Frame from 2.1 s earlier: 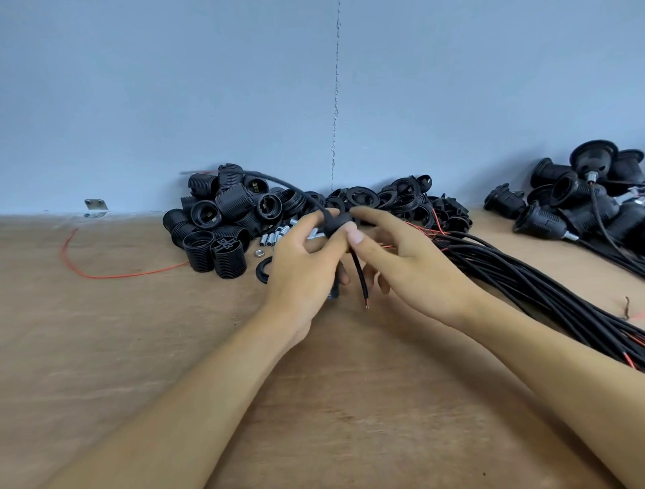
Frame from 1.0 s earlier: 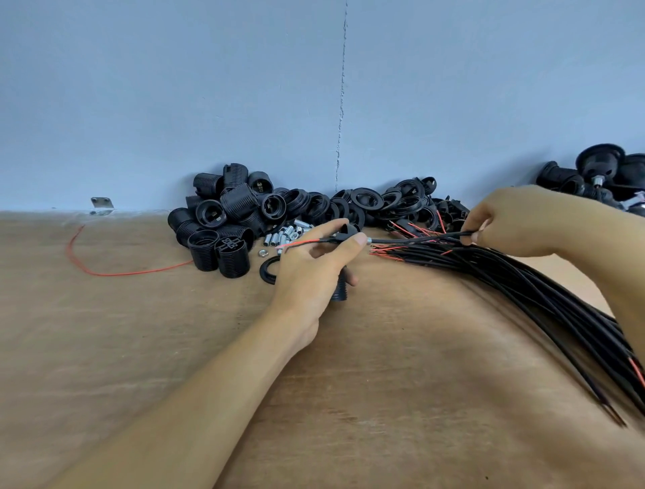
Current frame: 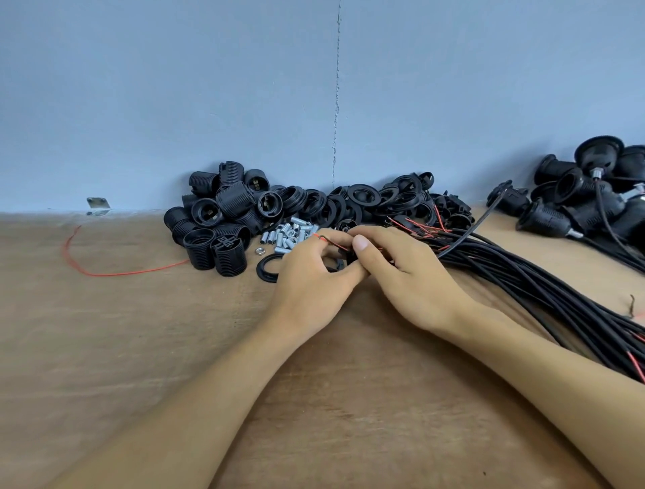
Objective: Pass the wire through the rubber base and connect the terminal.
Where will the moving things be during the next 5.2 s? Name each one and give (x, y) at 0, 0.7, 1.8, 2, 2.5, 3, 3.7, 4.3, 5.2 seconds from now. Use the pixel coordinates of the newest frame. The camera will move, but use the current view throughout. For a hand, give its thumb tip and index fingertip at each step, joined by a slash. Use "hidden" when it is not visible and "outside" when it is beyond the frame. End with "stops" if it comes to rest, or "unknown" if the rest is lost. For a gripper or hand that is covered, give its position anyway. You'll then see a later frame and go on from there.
black cable with red and black leads: (467, 234) (493, 240) (491, 241) (489, 242) (487, 243) (485, 244) stops
black rubber base cap: (357, 254) (391, 259) (404, 258) (403, 261) (401, 264) stops
left hand: (375, 254)/(364, 246) (349, 292)/(344, 242) (346, 292)/(342, 255) (338, 287)/(340, 241) (348, 276)/(342, 240) (349, 276)/(342, 248) (352, 273)/(353, 248) (358, 274)/(353, 248) (363, 276)/(347, 249)
right hand: (355, 241)/(341, 237) (377, 258)/(371, 247) (373, 252)/(371, 259) (374, 255)/(369, 255) (368, 260)/(369, 262) (362, 267)/(371, 274) (363, 269)/(379, 279) (365, 265)/(384, 275) (364, 271)/(376, 288)

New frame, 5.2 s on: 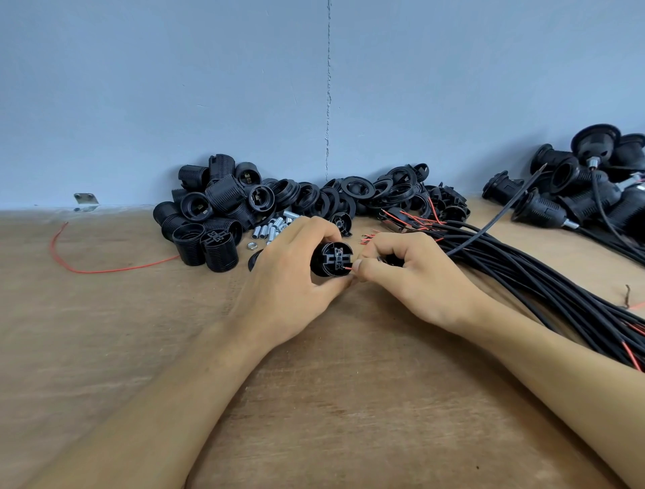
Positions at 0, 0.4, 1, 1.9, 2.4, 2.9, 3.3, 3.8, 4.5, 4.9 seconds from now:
right hand: (357, 265)/(369, 281) (356, 264)/(372, 280) (350, 264)/(350, 268) (353, 263)/(352, 266) (352, 261)/(358, 270) (351, 260)/(357, 271) (348, 262)/(345, 254) (350, 248)/(356, 249) (351, 259)/(350, 264) (356, 244)/(359, 254)

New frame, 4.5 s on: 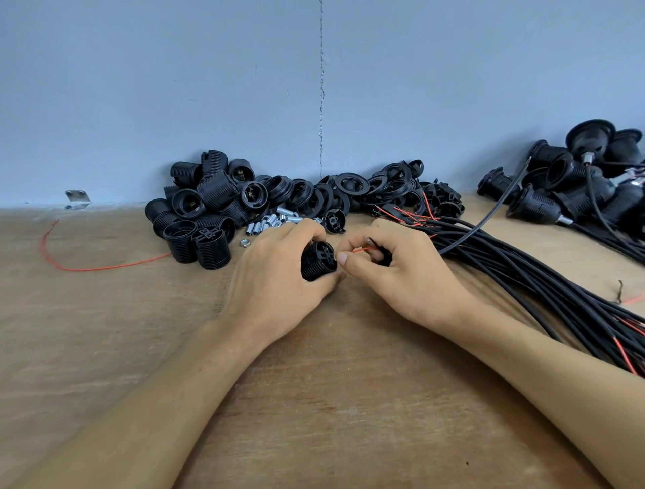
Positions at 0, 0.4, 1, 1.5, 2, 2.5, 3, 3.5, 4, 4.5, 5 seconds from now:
black rubber base cap: (384, 257) (386, 253) (384, 255) (380, 265) (382, 263) (383, 264) (380, 268) stops
left hand: (345, 268)/(324, 246) (346, 271)/(326, 243) (351, 271)/(334, 242) (345, 266)/(326, 244) (345, 270)/(326, 245) (349, 269)/(327, 243) (345, 267)/(328, 242) (351, 275)/(335, 247) (352, 277)/(340, 250) stops
right hand: (343, 255)/(341, 261) (348, 240)/(350, 251) (349, 246)/(353, 259) (343, 253)/(348, 259) (345, 261)/(348, 271) (346, 259)/(349, 270) (343, 262)/(349, 273) (344, 262)/(348, 271) (349, 261)/(355, 270) (345, 263)/(347, 271) (346, 267)/(354, 279)

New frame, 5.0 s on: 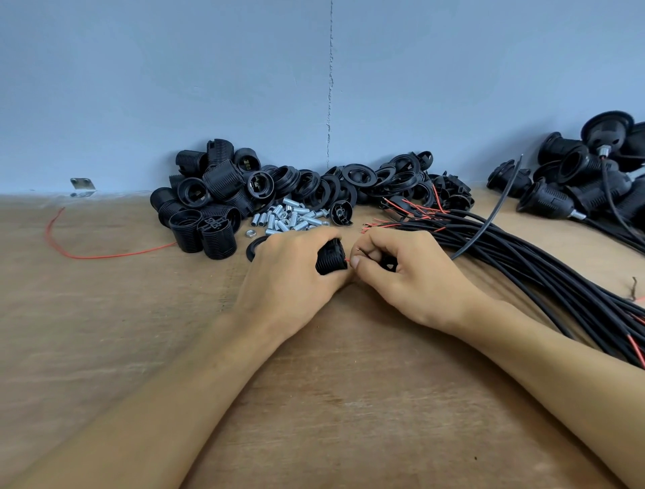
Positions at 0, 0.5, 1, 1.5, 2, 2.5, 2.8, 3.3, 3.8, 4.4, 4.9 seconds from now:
black cable with red and black leads: (482, 229) (483, 229) (481, 231) (483, 230) (489, 222) (492, 222) (495, 223) (495, 229) (496, 230) (494, 232) (493, 235)
black rubber base cap: (388, 262) (388, 261) (388, 260) (388, 259) (385, 271) (384, 268) (393, 273) (402, 254) (400, 253) (398, 256) (395, 258)
left hand: (360, 261)/(345, 246) (361, 262)/(343, 253) (357, 261)/(346, 247) (359, 259)/(346, 235) (363, 256)/(335, 231) (334, 262)/(341, 232) (337, 259)/(342, 233) (344, 262)/(346, 232) (357, 263)/(345, 231) (357, 265)/(345, 237) (354, 266)/(344, 237)
right hand: (354, 258)/(362, 270) (357, 255)/(359, 266) (356, 253)/(359, 262) (352, 253)/(354, 257) (353, 245)/(358, 256) (363, 239)/(349, 243) (359, 241)/(354, 238) (358, 244)/(357, 249) (359, 245)/(359, 249) (365, 247)/(364, 247) (359, 249)/(361, 248)

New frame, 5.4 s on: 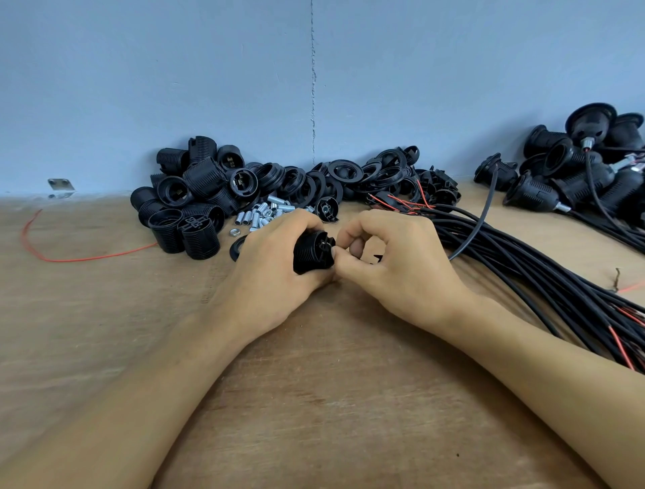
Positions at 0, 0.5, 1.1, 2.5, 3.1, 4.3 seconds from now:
left hand: (336, 267)/(323, 233) (339, 267)/(324, 235) (321, 263)/(332, 227) (337, 268)/(328, 231) (344, 270)/(323, 235) (330, 264)/(334, 228)

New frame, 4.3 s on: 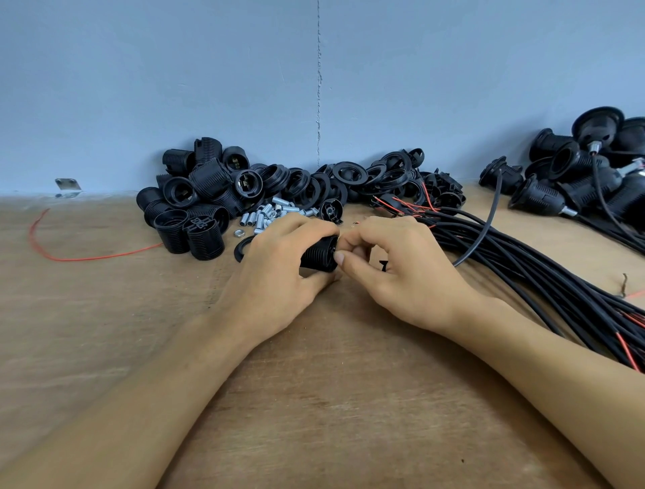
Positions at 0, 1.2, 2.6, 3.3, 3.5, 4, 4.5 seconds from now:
black rubber base cap: (384, 265) (382, 261) (391, 253) (389, 255) (388, 257) hidden hidden
left hand: (334, 266)/(339, 230) (323, 265)/(338, 227) (342, 268)/(340, 235) (344, 267)/(336, 226) (343, 267)/(331, 227) (346, 268)/(327, 230) (344, 248)/(338, 225)
right hand: (340, 254)/(343, 261) (340, 249)/(341, 258) (351, 238)/(345, 239) (347, 243)/(342, 242) (350, 241)/(345, 245) (354, 231)/(350, 241) (354, 232)/(349, 246)

